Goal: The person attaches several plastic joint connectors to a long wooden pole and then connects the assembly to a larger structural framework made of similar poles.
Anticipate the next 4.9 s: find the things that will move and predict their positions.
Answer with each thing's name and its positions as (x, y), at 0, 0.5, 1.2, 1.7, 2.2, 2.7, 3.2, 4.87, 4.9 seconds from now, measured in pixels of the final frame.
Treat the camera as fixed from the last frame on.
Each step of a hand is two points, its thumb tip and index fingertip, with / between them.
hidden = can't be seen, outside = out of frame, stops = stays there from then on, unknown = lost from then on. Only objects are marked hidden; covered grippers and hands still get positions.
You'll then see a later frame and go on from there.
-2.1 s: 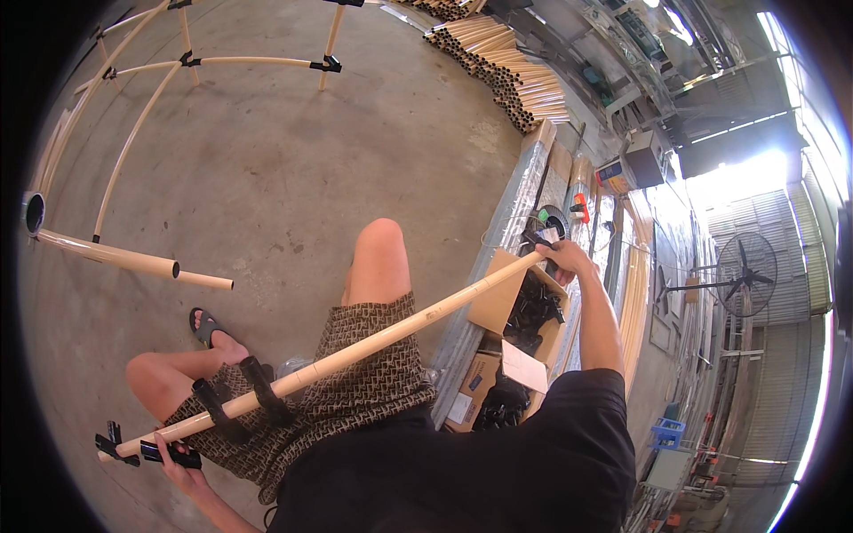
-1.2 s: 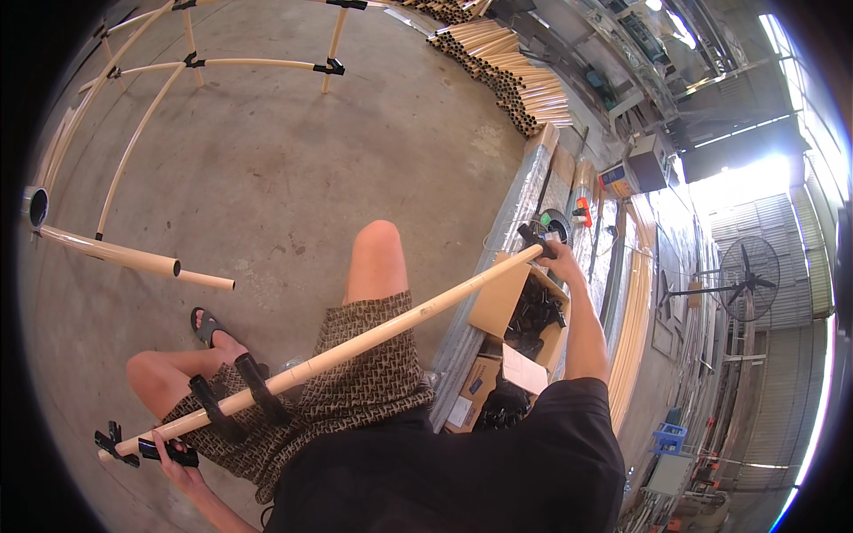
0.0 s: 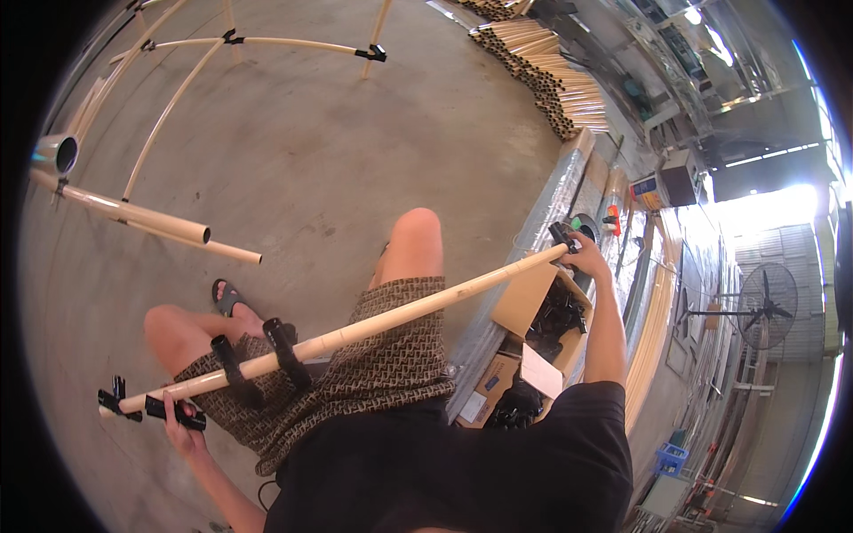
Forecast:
long beige pole: (357, 330) (322, 339) (296, 341) (283, 343) (294, 335) (292, 333) (297, 334) (301, 317) (301, 316)
black joint connector: (564, 240) (481, 274) (478, 292) (483, 296) (494, 300) (494, 301) (511, 302) (501, 282) (501, 284)
black joint connector: (287, 354) (299, 346) (320, 334) (331, 330) (348, 322) (351, 322) (351, 326) (353, 309) (352, 308)
black joint connector: (236, 372) (247, 365) (267, 349) (278, 345) (296, 333) (298, 333) (295, 336) (296, 319) (295, 319)
black joint connector: (120, 402) (116, 407) (114, 393) (118, 396) (120, 385) (116, 381) (119, 376) (250, 449) (250, 449)
black joint connector: (176, 412) (178, 409) (175, 412) (148, 425) hidden hidden hidden (238, 423) (236, 422)
left hand: (166, 395)/(168, 384) (173, 387)/(180, 385) (204, 388)/(209, 396) (171, 398)/(170, 404) (147, 380)/(138, 383) (143, 376)/(138, 383) (146, 374)/(140, 385) (260, 417)/(247, 391) (260, 416)/(246, 391)
right hand: (564, 261)/(569, 236) (484, 288)/(489, 263) (349, 338)/(347, 321) (351, 329)/(354, 322) (370, 323)/(370, 315) (371, 325)/(372, 317) (375, 328)/(377, 319) (379, 308)/(373, 299) (379, 308)/(374, 300)

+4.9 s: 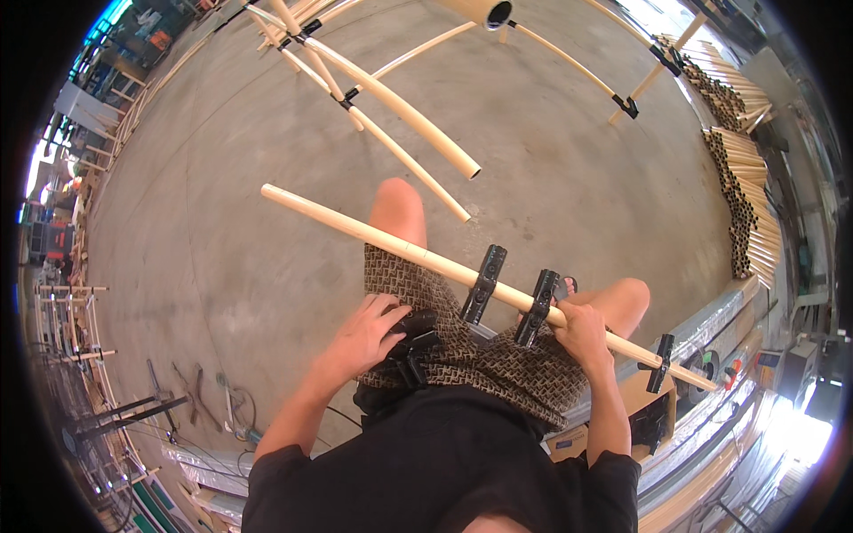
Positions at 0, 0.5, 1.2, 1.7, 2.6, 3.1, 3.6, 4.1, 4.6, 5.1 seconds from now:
long beige pole: (489, 285) (494, 292) (499, 280) (501, 271) (494, 256) (501, 276) (515, 232) (530, 267) (552, 295) (556, 297)
black joint connector: (660, 364) (660, 361) (658, 364) (662, 369) (697, 397) (695, 393) (703, 393) (677, 372) (666, 370) (673, 361)
black joint connector: (537, 308) (532, 307) (532, 297) (521, 284) (578, 310) (574, 320) (612, 306) (550, 281) (514, 270) (524, 265)
black joint connector: (482, 284) (477, 285) (481, 265) (470, 243) (338, 152) (286, 156) (328, 224) (364, 232) (378, 239) (378, 239)
black joint connector: (408, 329) (395, 328) stops
left hand: (400, 338)/(406, 310) (388, 327)/(391, 311) (481, 294)/(462, 245) (468, 271)/(460, 239) (336, 178)/(330, 143) (286, 178)/(278, 150) (318, 232)/(328, 215) (362, 240)/(366, 216) (481, 287)/(468, 245) (525, 289)/(515, 266)
right hand: (558, 323)/(559, 314) (558, 324)/(561, 307) (551, 313)/(556, 305) (545, 301)/(550, 297) (596, 330)/(601, 320) (594, 336)/(598, 325) (624, 326)/(630, 319) (571, 303)/(576, 295) (540, 292)/(547, 287) (538, 295)/(541, 286)

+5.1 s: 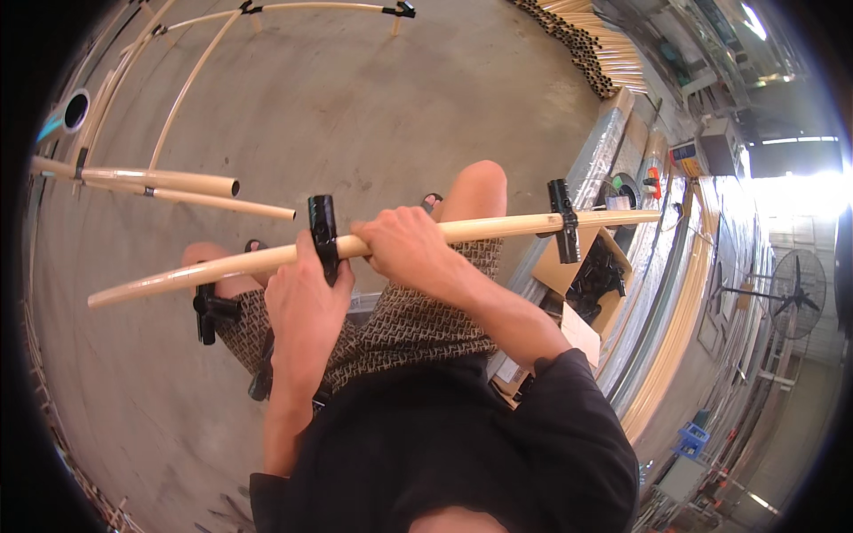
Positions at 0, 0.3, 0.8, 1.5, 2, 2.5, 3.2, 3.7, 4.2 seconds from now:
long beige pole: (389, 240) (370, 234) (325, 231) (291, 229) (299, 240) (302, 221) (321, 236) (332, 243) (277, 221)
black joint connector: (564, 221) (569, 218) (581, 219) (638, 223) (660, 253) (668, 249) (658, 203) (644, 213) (617, 231)
black joint connector: (324, 240) (326, 230) (226, 240) (132, 261) (97, 279) (86, 298) (98, 331) (119, 316) (142, 303)
left hand: (341, 261)/(316, 247) (339, 255)/(318, 248) (240, 266)/(216, 248) (140, 287)/(120, 270) (102, 304)/(86, 291) (87, 317)/(78, 301) (92, 343)/(93, 315) (112, 320)/(108, 300) (141, 312)/(128, 282)
right hand: (370, 251)/(368, 241) (384, 239)/(380, 232) (398, 230)/(396, 222) (437, 217)/(440, 206) (500, 236)/(504, 226) (526, 227)/(541, 221) (533, 207)/(549, 200) (519, 220)/(532, 214) (504, 225)/(519, 216)

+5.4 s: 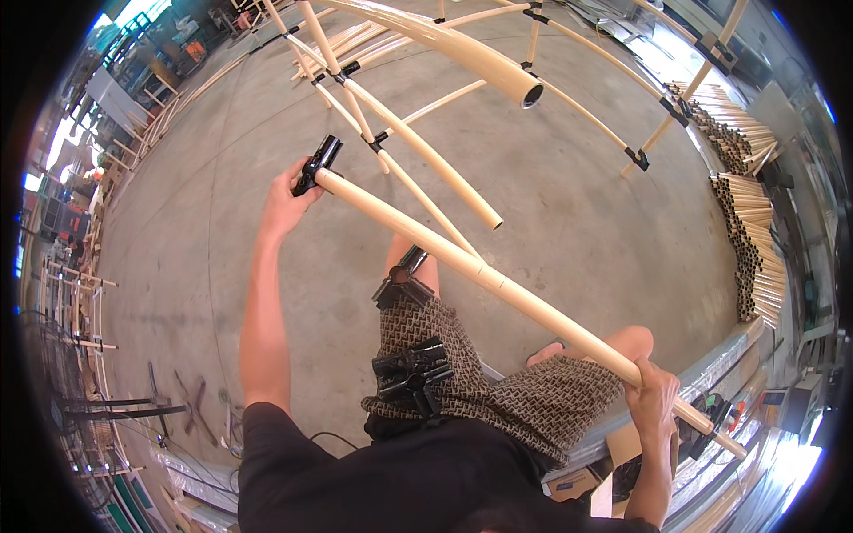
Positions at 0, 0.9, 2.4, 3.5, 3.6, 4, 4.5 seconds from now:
long beige pole: (522, 300) (528, 302) (533, 301) (526, 323) (528, 325) (542, 339) (548, 344)
black joint connector: (710, 428) (702, 422) (701, 440) (710, 434) (710, 436) (721, 438) (733, 436)
black joint connector: (316, 167) (596, 349) (619, 372) (627, 385) (627, 386) (631, 392) (634, 389)
black joint connector: (403, 278) (403, 278) (347, 244) (325, 211) (333, 217) (356, 241) (353, 242)
left hand: (318, 195)/(313, 162) (376, 265)/(368, 264) (336, 249)/(340, 232) (317, 216)/(322, 201) (324, 222)/(329, 207) (348, 242)/(350, 222) (352, 252)/(350, 224)
right hand: (631, 378)/(640, 376) (611, 363)/(613, 353) (629, 386)/(633, 376) (635, 397)/(638, 386) (635, 398)/(638, 386) (640, 403)/(641, 391) (645, 399)/(648, 389)

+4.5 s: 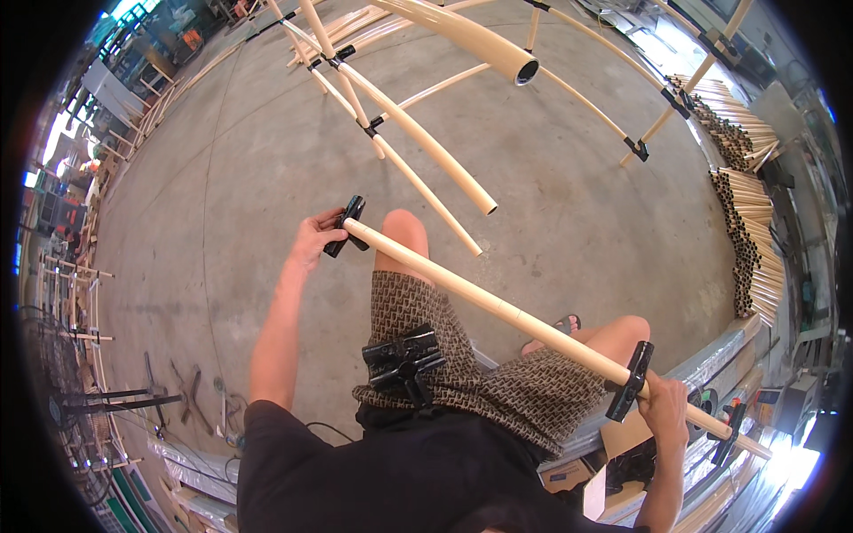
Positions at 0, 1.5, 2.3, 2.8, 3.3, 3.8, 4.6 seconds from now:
long beige pole: (544, 333) (516, 294) (523, 306) (506, 325) (511, 331) (509, 321) (509, 322)
black joint connector: (729, 434) (684, 420) (690, 424) (690, 428) (698, 415) (688, 425) (683, 418)
black joint connector: (630, 381) (585, 343) (589, 353) (593, 375) (585, 368) (582, 366) (567, 358)
black joint connector: (345, 227) (491, 278) (497, 290) (498, 321) (484, 320) (486, 310) (470, 298)
black joint connector: (399, 346) (411, 347) (361, 292) (294, 215) (305, 223) (317, 205) (352, 220)
left hand: (345, 237)/(343, 209) (405, 361)/(400, 335) (358, 313)/(352, 301) (292, 211)/(291, 213) (298, 223)/(297, 218) (320, 222)/(314, 199) (352, 239)/(353, 209)
right hand: (641, 392)/(644, 381) (599, 357)/(601, 350) (604, 370)/(604, 353) (607, 385)/(606, 371) (602, 381)/(602, 366) (597, 380)/(599, 366) (584, 370)/(587, 355)

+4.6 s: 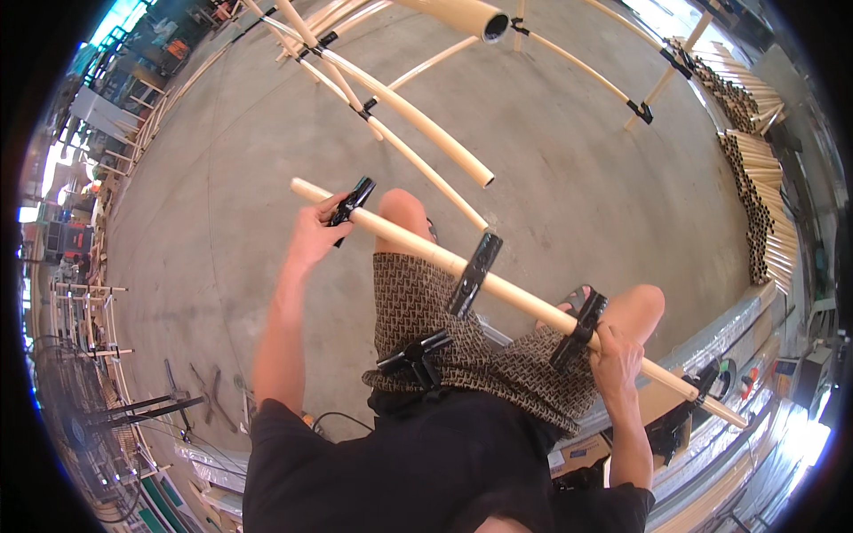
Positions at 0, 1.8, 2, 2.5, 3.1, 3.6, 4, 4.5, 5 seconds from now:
long beige pole: (517, 297) (519, 300) (522, 306) (526, 302) (529, 304) (528, 314) (529, 306) (508, 287) (488, 275)
black joint connector: (700, 396) (701, 408) (698, 415) (705, 423) (711, 422) (713, 418) (720, 397) (714, 318) (695, 290)
black joint connector: (578, 332) (607, 353) (610, 357) (624, 364) (622, 361) (614, 360) (597, 337) (561, 293) (523, 273)
black joint connector: (475, 274) (516, 298) (519, 305) (534, 309) (531, 307) (520, 309) (488, 285) (426, 273) (384, 263)
black joint connector: (414, 354) (312, 248) (294, 211) (326, 201) (325, 200) (339, 213) (339, 211) (262, 249) (230, 263)
black joint connector: (349, 204) (433, 250) (433, 256) (446, 254) (443, 257) (435, 263) (398, 242) (327, 258) (291, 263)
left hand: (349, 223)/(349, 192) (292, 251)/(309, 234) (283, 221)/(296, 204) (321, 215)/(319, 198) (325, 205)/(319, 181) (339, 219)/(337, 190) (341, 216)/(333, 192) (286, 292)/(288, 290) (390, 261)/(427, 236)
right hand: (597, 344)/(599, 329) (620, 363)/(621, 350) (621, 367)/(623, 355) (633, 371)/(635, 363) (630, 371)/(636, 364) (626, 371)/(630, 359) (616, 354)/(617, 339) (581, 296)/(583, 293) (545, 275)/(549, 273)

